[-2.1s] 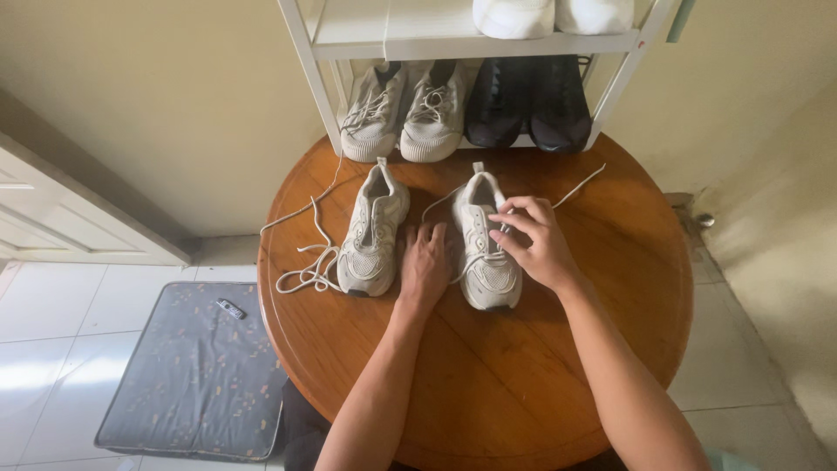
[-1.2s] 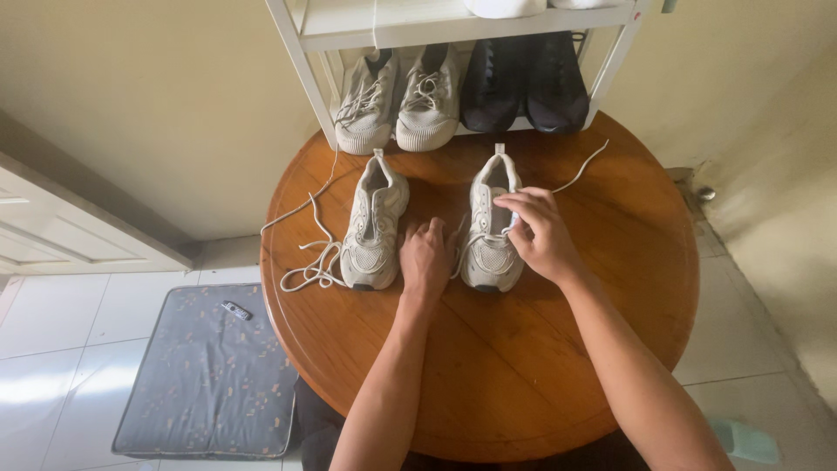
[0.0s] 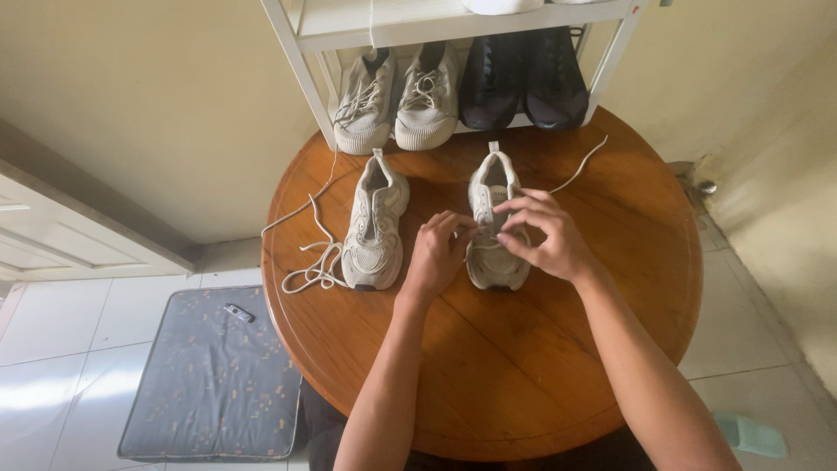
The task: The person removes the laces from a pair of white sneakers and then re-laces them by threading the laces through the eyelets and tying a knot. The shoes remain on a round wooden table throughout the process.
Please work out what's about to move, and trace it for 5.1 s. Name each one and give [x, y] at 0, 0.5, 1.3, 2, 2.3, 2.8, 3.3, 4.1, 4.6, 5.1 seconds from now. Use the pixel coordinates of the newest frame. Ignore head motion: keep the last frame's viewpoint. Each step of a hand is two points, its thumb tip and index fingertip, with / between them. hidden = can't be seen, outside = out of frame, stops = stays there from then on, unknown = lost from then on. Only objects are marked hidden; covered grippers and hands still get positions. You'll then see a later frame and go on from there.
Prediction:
white shoelace: [481, 234] [486, 232] [483, 232] [487, 230] [491, 232] [495, 228] [518, 214] [525, 212] [508, 225] [514, 220]
left hand: [474, 230]/[473, 224] [479, 236]/[477, 233] [478, 240]/[475, 236] [477, 239]/[478, 237] [468, 234]/[485, 201] [464, 245]/[489, 212] [454, 244]/[482, 204] [496, 282]/[471, 204] stops
right hand: [499, 242]/[506, 236] [505, 235]/[502, 224] [504, 236]/[490, 221] [497, 239]/[489, 224] [496, 236]/[493, 218] [498, 229]/[500, 211] [563, 183]/[570, 171] [607, 174]/[618, 166] [529, 221]/[525, 206] [536, 205]/[541, 202]

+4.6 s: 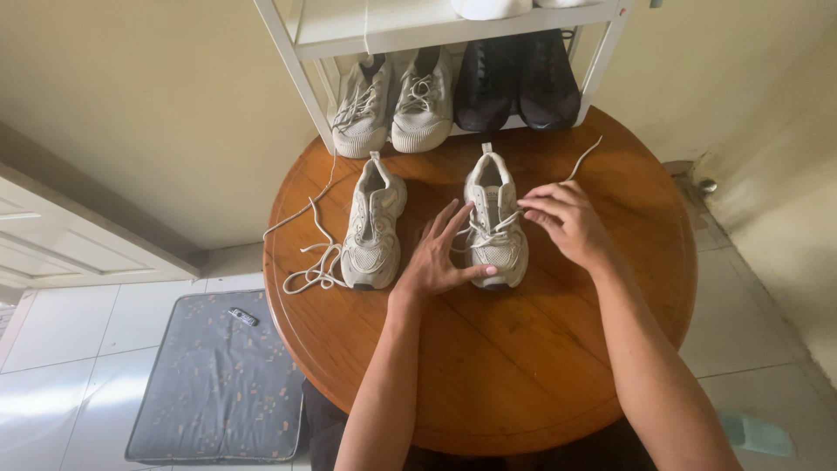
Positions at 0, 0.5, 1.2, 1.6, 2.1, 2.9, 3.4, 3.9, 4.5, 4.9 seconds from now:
white shoelace: [505, 222] [510, 218] [522, 212] [523, 202] [535, 186] [551, 142] [547, 131] [544, 177] [523, 204] [521, 208]
left hand: [496, 280]/[471, 203] [495, 283]/[470, 204] [495, 282]/[470, 204] [495, 284]/[469, 203] [494, 283]/[467, 202] [493, 284]/[475, 203] [497, 282]/[476, 204] [510, 247]/[505, 226] [502, 230]/[498, 224] [501, 227]/[502, 220]
right hand: [527, 220]/[523, 206] [533, 204]/[538, 201] [576, 177]/[580, 180] [581, 149]/[585, 149] [617, 114]/[611, 116] [660, 14]/[654, 22] outside/[636, 3] [602, 128]/[598, 125] [530, 212]/[524, 195] [520, 223]/[516, 211]

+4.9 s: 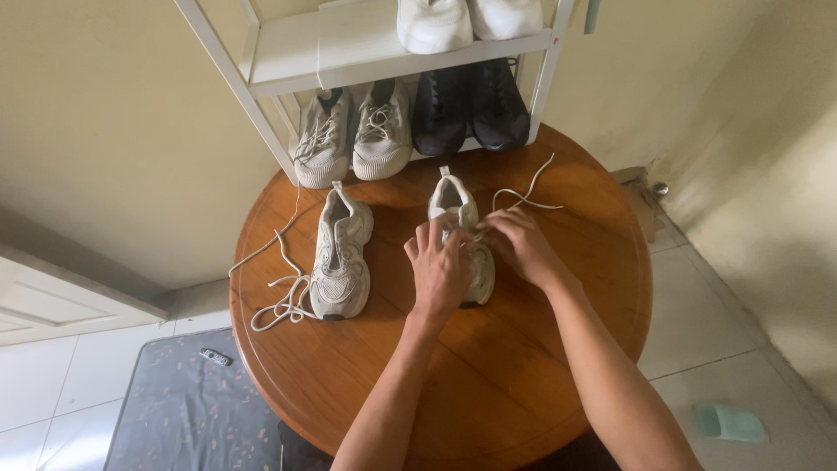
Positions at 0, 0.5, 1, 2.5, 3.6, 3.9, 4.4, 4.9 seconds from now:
white shoelace: [484, 228] [474, 237] [461, 235] [462, 243] [463, 246] stops
left hand: [466, 247]/[467, 240] [470, 250]/[455, 226] [413, 228]/[399, 215] [433, 243]/[436, 237] [427, 242]/[431, 236] [447, 258]/[443, 247] [437, 249]/[434, 249] [427, 244]/[428, 248]
right hand: [485, 242]/[480, 230] [487, 240]/[482, 230] [488, 241]/[485, 231] [485, 246]/[487, 238] [491, 242]/[490, 227] [479, 252]/[476, 239] [486, 250]/[490, 247] [492, 246]/[496, 245]

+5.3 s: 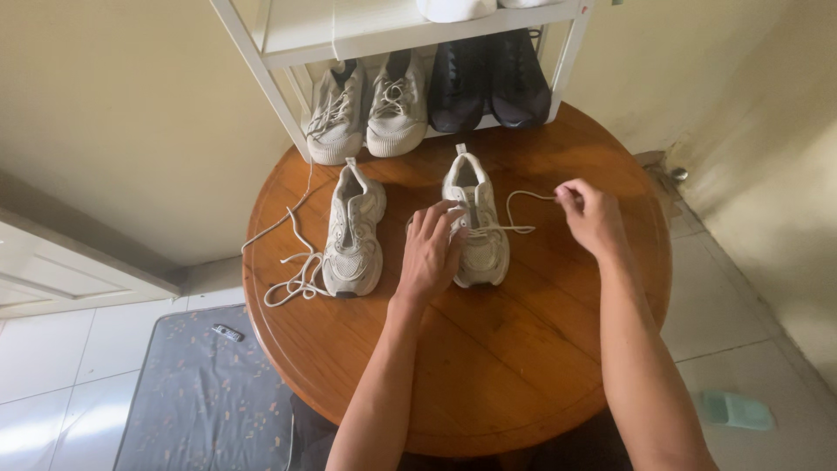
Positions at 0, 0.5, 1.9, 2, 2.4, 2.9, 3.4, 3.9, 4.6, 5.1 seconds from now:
white shoelace: [504, 226] [509, 224] [560, 219] [571, 220] [546, 228] [492, 228] stops
left hand: [463, 231]/[460, 209] [488, 242]/[477, 211] [483, 242]/[472, 218] [478, 239]/[471, 219] [471, 232]/[469, 220] [474, 232]/[476, 219] [474, 233]/[476, 218] [476, 235]/[477, 220] [466, 224]/[469, 210] [477, 226]/[478, 225]
right hand: [559, 194]/[558, 195] [576, 197]/[573, 187] [680, 125]/[687, 117] [728, 101]/[734, 95] [574, 159]/[580, 145] [496, 225]/[493, 202] [496, 227]/[496, 203] [493, 224]/[490, 205] [496, 225]/[493, 209] [506, 225]/[497, 210]

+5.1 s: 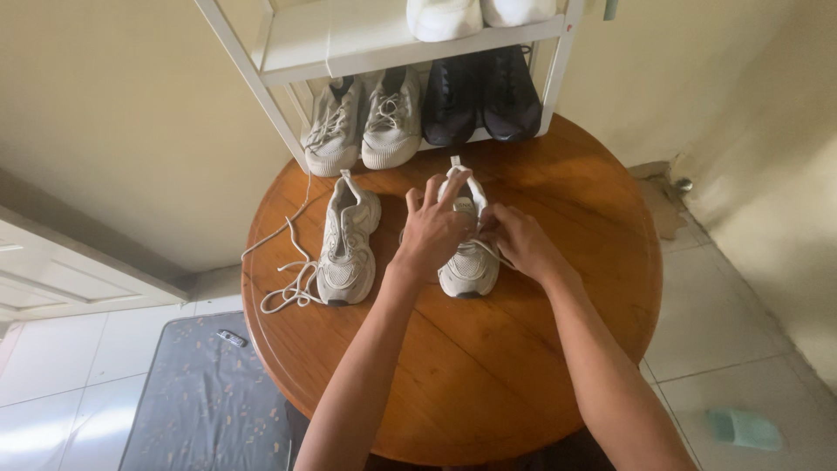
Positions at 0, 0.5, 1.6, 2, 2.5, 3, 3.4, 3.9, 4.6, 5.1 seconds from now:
white shoelace: [479, 242] [474, 242] [460, 242] [462, 237] [450, 227] [433, 219] [458, 238] [458, 238] [429, 212] [425, 206]
left hand: [466, 238]/[467, 236] [465, 232]/[463, 231] [441, 235]/[434, 221] [439, 234]/[445, 228] [407, 203]/[413, 201] [382, 215]/[382, 192] [438, 235]/[449, 227] [427, 231]/[442, 223] [371, 185]/[380, 185] [352, 170]/[362, 166]
right hand: [495, 237]/[485, 222] [488, 231]/[483, 226] [494, 229]/[479, 202] [467, 277]/[479, 201] [468, 275]/[476, 198] [468, 275]/[477, 199] [465, 276]/[476, 203] stops

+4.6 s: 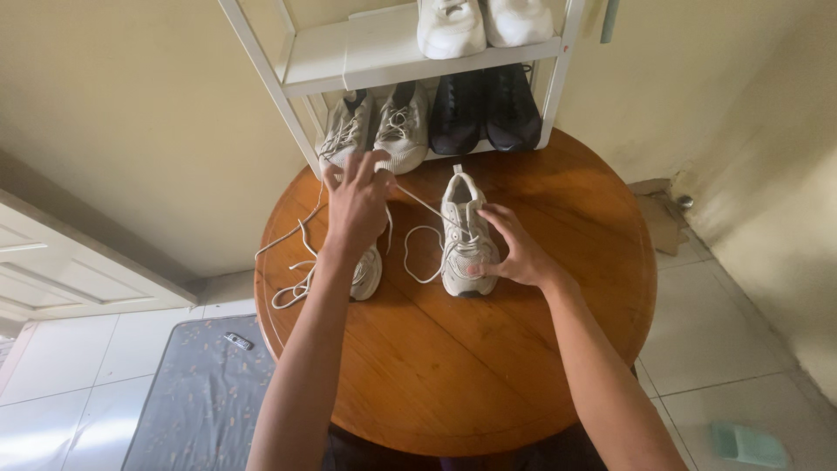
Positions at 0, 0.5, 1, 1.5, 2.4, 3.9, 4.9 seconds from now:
white shoelace: [434, 213] [430, 207] [453, 240] [489, 232] [508, 209] [450, 241] [446, 237]
left hand: [380, 187]/[388, 187] [364, 173]/[373, 169] [456, 203]/[456, 206] [448, 212]/[447, 209] [414, 256]/[422, 250] [434, 243]/[433, 236] [443, 240]/[440, 234]
right hand: [471, 275]/[480, 208] [470, 274]/[480, 211] [475, 262]/[477, 210] [517, 215]/[513, 206] [588, 160]/[582, 159] [458, 243]/[454, 229] [459, 245]/[447, 230]

